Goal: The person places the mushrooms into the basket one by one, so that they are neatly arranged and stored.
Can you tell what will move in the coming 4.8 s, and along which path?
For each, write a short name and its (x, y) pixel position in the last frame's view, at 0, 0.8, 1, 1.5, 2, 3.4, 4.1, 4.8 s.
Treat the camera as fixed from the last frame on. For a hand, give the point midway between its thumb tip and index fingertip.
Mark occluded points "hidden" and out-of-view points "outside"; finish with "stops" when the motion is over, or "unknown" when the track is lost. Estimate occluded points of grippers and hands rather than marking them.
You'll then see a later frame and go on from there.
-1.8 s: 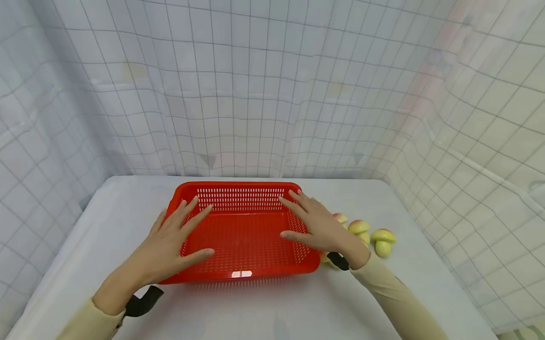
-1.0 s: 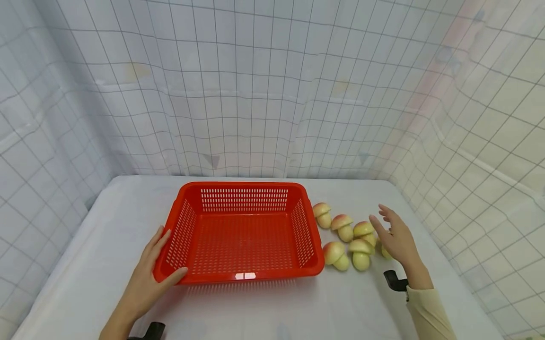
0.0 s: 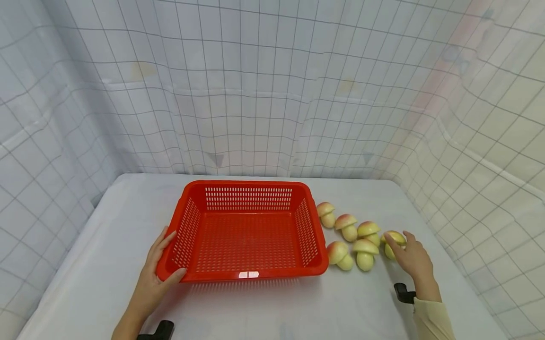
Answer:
yellow toy mushroom with pink-tinged cap: (393, 244) (390, 242) (391, 242) (391, 240) (394, 230) (337, 204) (298, 204) (271, 205)
right hand: (387, 235) (384, 234) (384, 234) (385, 233) (386, 224) (325, 200) (284, 204) (258, 203)

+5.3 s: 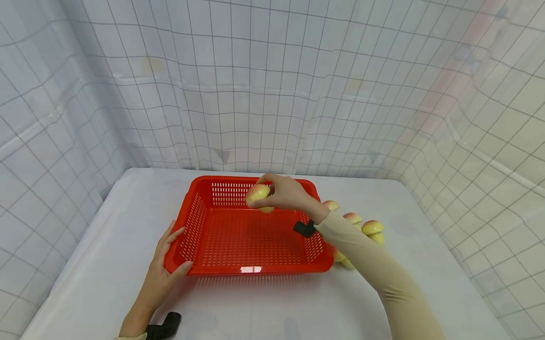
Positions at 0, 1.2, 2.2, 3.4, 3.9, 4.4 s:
yellow toy mushroom with pink-tinged cap: (261, 197) (237, 210) (229, 216) stops
right hand: (246, 197) (222, 209) (215, 215) (217, 214) (241, 205) (290, 192)

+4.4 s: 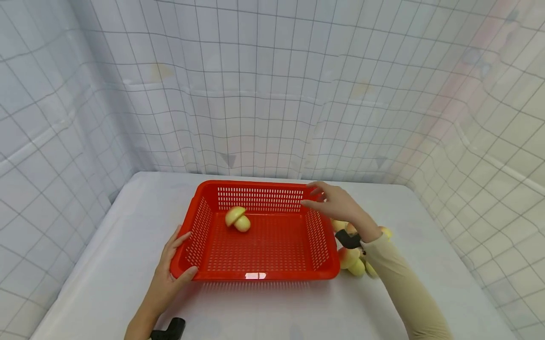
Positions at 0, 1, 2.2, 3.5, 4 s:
right hand: (295, 196) (379, 202) (378, 223) (371, 228) (369, 230)

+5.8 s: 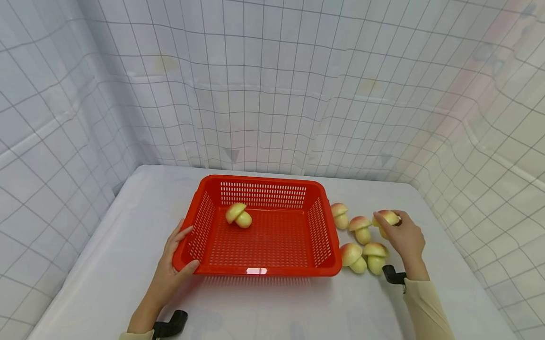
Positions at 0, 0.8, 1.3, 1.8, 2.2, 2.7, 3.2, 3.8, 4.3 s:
yellow toy mushroom with pink-tinged cap: (387, 223) (375, 210) (367, 205) (356, 196) (342, 191) (326, 187) (311, 185) (289, 189) (276, 196)
right hand: (376, 213) (363, 203) (354, 198) (342, 191) (327, 189) (310, 184) (293, 182) (269, 188) (259, 195)

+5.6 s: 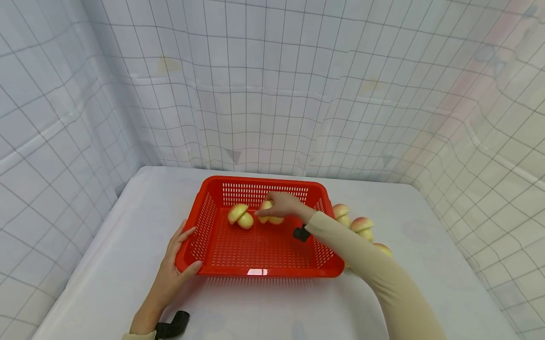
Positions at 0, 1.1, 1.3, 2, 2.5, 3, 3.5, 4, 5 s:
right hand: (253, 210) (253, 212) (253, 212) (254, 212) (254, 210) (260, 203) (286, 187) (324, 175) (331, 203)

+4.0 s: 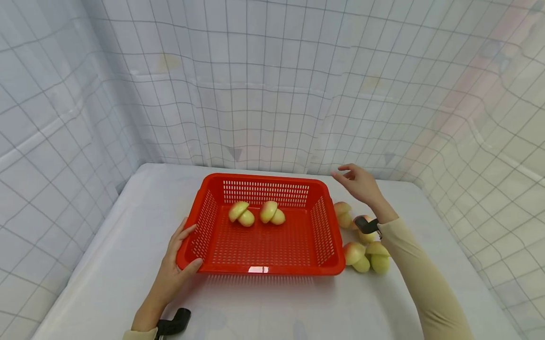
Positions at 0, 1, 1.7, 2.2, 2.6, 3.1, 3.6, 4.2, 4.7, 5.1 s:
yellow toy mushroom with pink-tinged cap: (343, 213) (343, 213) (343, 215) (343, 215) (343, 215) (343, 212) (346, 208) (348, 201) (350, 196) (345, 193)
right hand: (326, 173) (332, 201) (329, 207) (329, 208) (330, 208) (331, 204) (335, 199) (338, 192) (339, 186) (333, 184)

